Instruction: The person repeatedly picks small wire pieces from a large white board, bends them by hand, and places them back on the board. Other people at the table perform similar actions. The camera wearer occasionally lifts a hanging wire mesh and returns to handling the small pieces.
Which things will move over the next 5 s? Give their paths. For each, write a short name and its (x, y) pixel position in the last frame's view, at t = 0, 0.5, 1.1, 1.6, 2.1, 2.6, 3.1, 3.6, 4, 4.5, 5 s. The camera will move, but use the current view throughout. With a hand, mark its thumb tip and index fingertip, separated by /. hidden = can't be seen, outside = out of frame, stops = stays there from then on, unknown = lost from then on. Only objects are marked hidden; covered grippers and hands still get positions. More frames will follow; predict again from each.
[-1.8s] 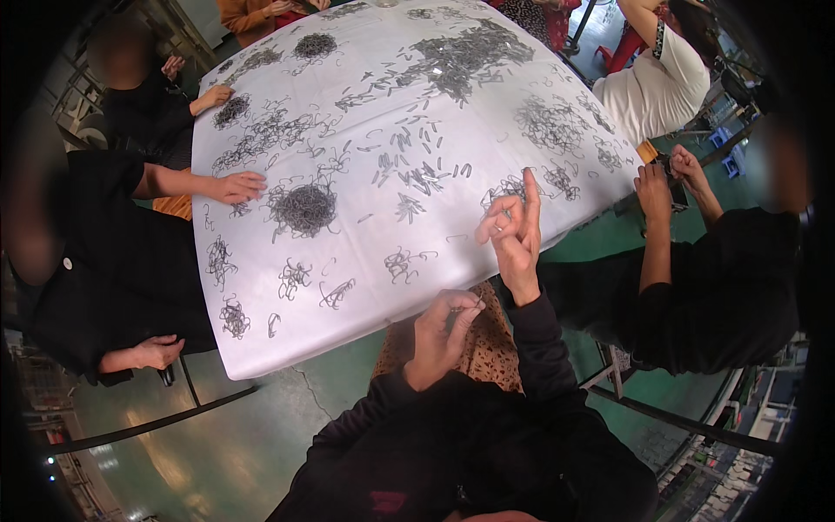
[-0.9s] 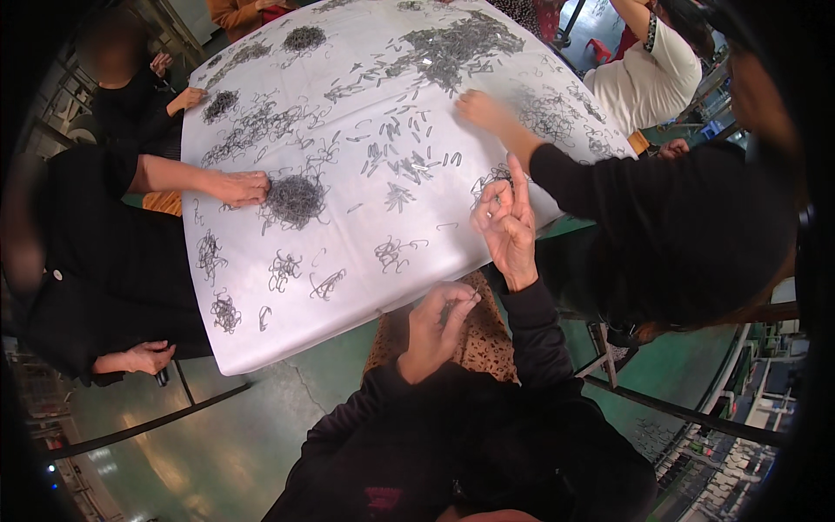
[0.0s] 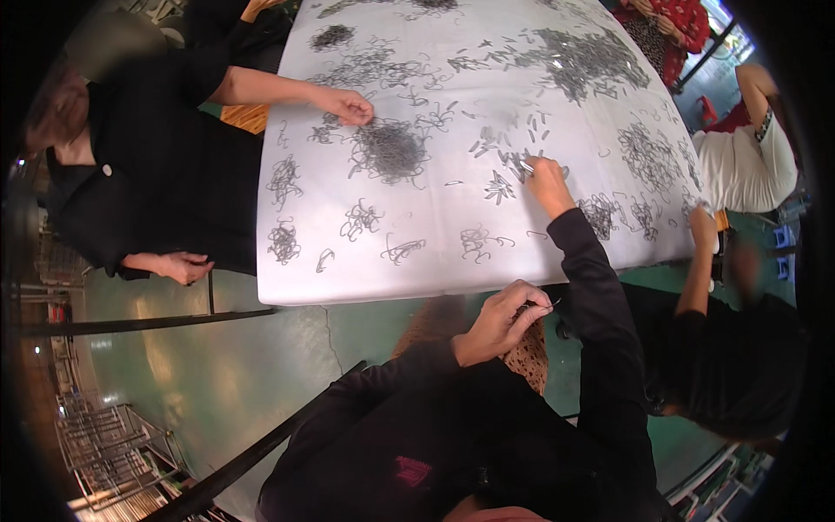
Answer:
chain of wire hooks and metal clips: (545, 307) (561, 287) (550, 286) (529, 299) (525, 303) (559, 296) (559, 286) (546, 284) (553, 296) (553, 292) (561, 276)
small metal clip: (526, 167) (566, 278) (557, 282) hidden hidden hidden hidden hidden hidden hidden hidden
thin wire hook: hidden hidden hidden hidden (344, 160) (335, 148) (556, 260) (545, 264) hidden hidden hidden
small metal clip: hidden hidden hidden hidden hidden hidden hidden hidden (524, 162) (554, 182) (570, 268)
left hand: (542, 309)/(541, 305) (551, 293)/(548, 285) (544, 292)/(542, 278) (411, 188)/(412, 183) (348, 171)/(350, 163) (340, 149)/(338, 147) (542, 257)/(545, 250) (540, 271)/(542, 266) (545, 294)/(545, 291) (545, 294)/(545, 288) (552, 280)/(552, 271)
right hand: (534, 173)/(529, 164) (571, 275)/(576, 251) (569, 280)/(579, 266) (564, 297)/(574, 287) (575, 291)/(583, 280) (600, 288)/(609, 271) (575, 274)/(579, 256) (559, 285)/(562, 267) (533, 172)/(529, 163) (545, 184)/(541, 169) (577, 267)/(585, 252)

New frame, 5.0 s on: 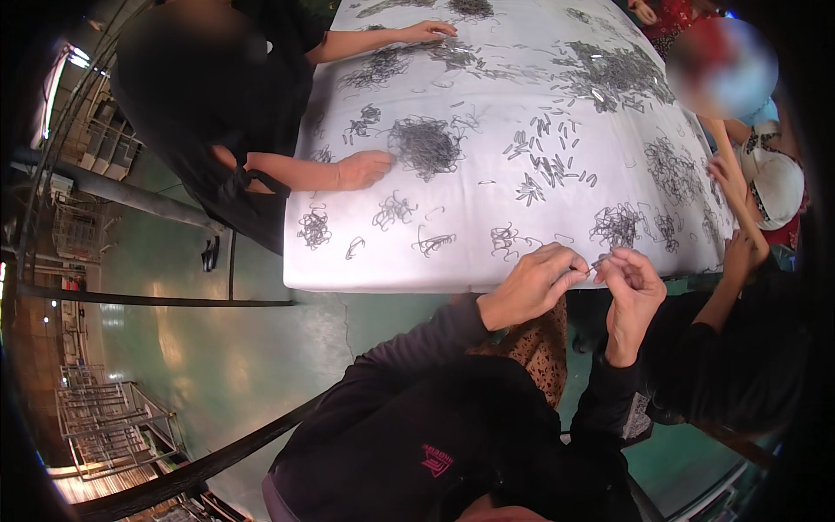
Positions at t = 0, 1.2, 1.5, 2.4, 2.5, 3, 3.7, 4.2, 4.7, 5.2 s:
chain of wire hooks and metal clips: (587, 274) (565, 284) (574, 291) (559, 292) (559, 286) (548, 290) (552, 263) (576, 279) (725, 343) outside
thin wire hook: hidden hidden hidden hidden hidden (409, 110) (588, 262) (682, 297) hidden hidden
left hand: (579, 277)/(579, 269) (419, 154)/(421, 152) (339, 213)/(341, 210) (408, 149)/(408, 138) (406, 126)/(407, 114) (408, 127)/(410, 122) (580, 277)/(583, 272) (670, 313)/(686, 299) (694, 305)/(693, 309) (591, 294)/(596, 289)
right hand: (603, 265)/(611, 251) (606, 288)/(614, 276) (607, 296)/(617, 284) (593, 289)/(602, 276) (598, 280)/(606, 267) (591, 287)/(597, 277) (586, 285)/(588, 269) (648, 314)/(665, 298) unknown

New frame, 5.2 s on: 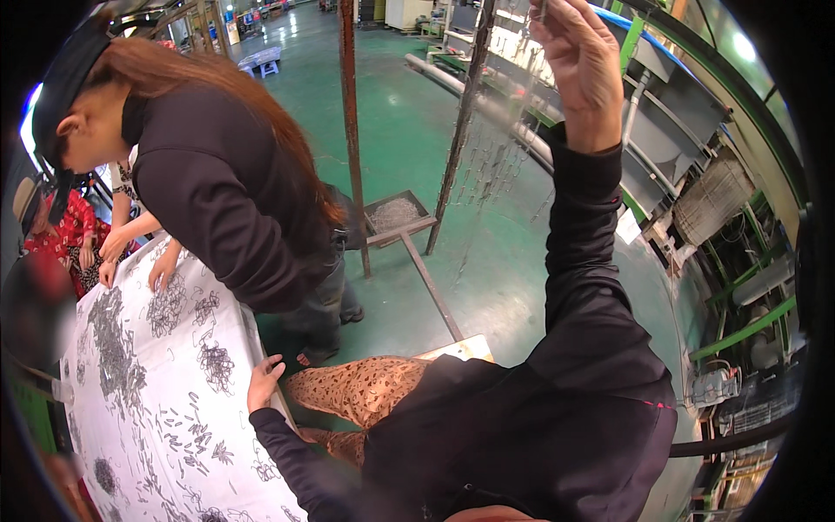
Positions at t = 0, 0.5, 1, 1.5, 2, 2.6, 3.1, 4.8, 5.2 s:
chain of wire hooks and metal clips: (502, 150) (576, 158) (616, 162) (583, 253) hidden hidden hidden hidden hidden
short wire hook and clip chain: hidden hidden hidden hidden hidden outside outside (263, 475) (265, 478)
left hand: (283, 366)/(279, 359) (275, 369)/(272, 357) (276, 370)/(273, 358) (275, 373)/(273, 362) (300, 417)/(296, 419) outside (239, 521)/outside (254, 482)/(255, 479) (270, 485)/(272, 486)
right hand: outside (652, 11)/(651, 4) (651, 2)/(650, 0) (646, 9)/(648, 1) (343, 121)/(352, 77) (231, 331)/(215, 337) (225, 446)/(222, 449) (262, 466)/(248, 465) (222, 447)/(222, 446)

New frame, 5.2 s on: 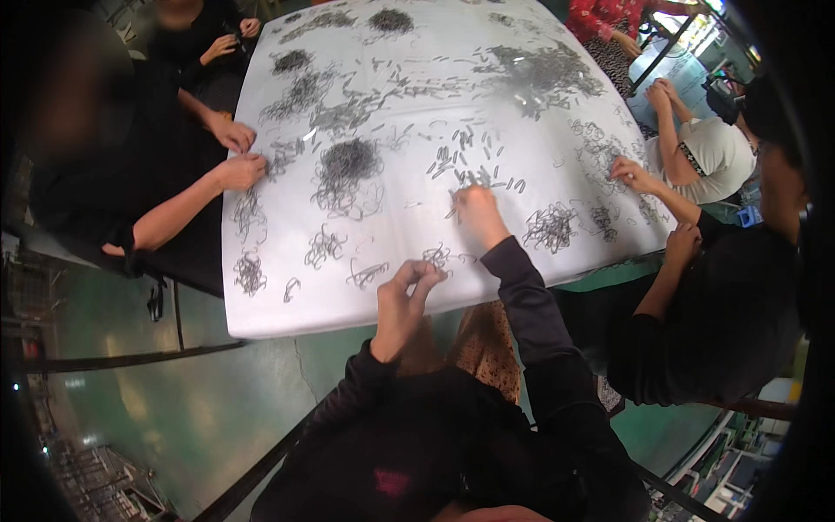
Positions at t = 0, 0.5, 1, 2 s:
short wire hook and clip chain: (441, 273) (452, 263) (475, 269) (506, 300)
small metal clip: (455, 197) (472, 217) (486, 255) hidden
left hand: (432, 277)/(430, 276) (446, 263)/(443, 260) (467, 275)/(464, 268) (349, 215)/(348, 213)
right hand: (460, 201)/(459, 201) (467, 221)/(463, 206) (487, 259)/(492, 242) (522, 290)/(527, 276)

